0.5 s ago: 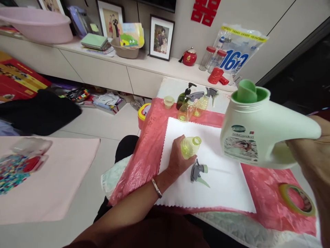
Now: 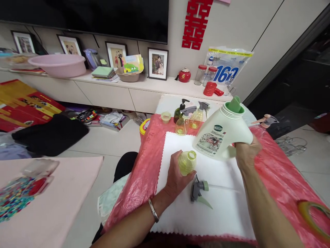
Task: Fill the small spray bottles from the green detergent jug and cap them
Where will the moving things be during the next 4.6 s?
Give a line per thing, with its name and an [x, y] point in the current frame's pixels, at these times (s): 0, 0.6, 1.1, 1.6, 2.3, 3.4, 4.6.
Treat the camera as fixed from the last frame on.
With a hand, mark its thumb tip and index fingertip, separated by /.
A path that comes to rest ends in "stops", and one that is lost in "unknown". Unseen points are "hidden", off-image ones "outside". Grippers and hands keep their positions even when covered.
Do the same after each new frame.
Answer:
grey and green trigger spray head: [199, 189] [199, 189] [198, 187] [292, 157] [206, 144] [195, 155] [193, 153]
pale green detergent jug: [239, 140] [227, 137] stops
left hand: [193, 171]/[181, 152] [196, 172]/[182, 152] [197, 173]/[182, 152] [195, 173]/[182, 152] [195, 172]/[183, 152] [198, 171]/[183, 152] [192, 163]/[192, 151]

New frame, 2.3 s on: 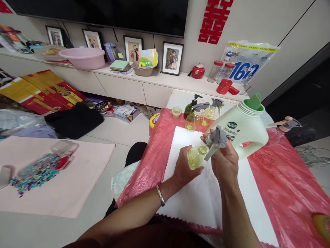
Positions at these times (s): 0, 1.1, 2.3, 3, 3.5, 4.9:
grey and green trigger spray head: [217, 139] [204, 150] [202, 147] [202, 149] [199, 145] [201, 145]
left hand: [202, 168]/[191, 147] [205, 167]/[191, 147] [201, 157]/[201, 146] [199, 157]/[199, 144] [196, 157]/[195, 148] [194, 157]/[195, 145]
right hand: [211, 144]/[212, 133] [203, 152]/[200, 143] [203, 153]/[202, 145] [204, 151]/[199, 147] [200, 150]/[200, 149] [200, 152]/[199, 145]

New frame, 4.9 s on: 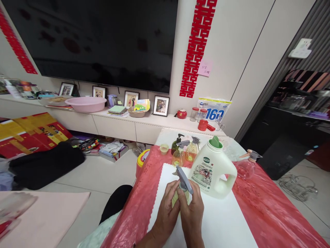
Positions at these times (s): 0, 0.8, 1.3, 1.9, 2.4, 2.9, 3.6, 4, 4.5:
right hand: [183, 188]/[183, 181] [185, 190]/[184, 182] [185, 191]/[182, 183] [183, 190]/[185, 185] [182, 190]/[185, 186] [182, 191]/[184, 184] [183, 191]/[187, 182] [191, 193]/[206, 171] [180, 188]/[198, 165]

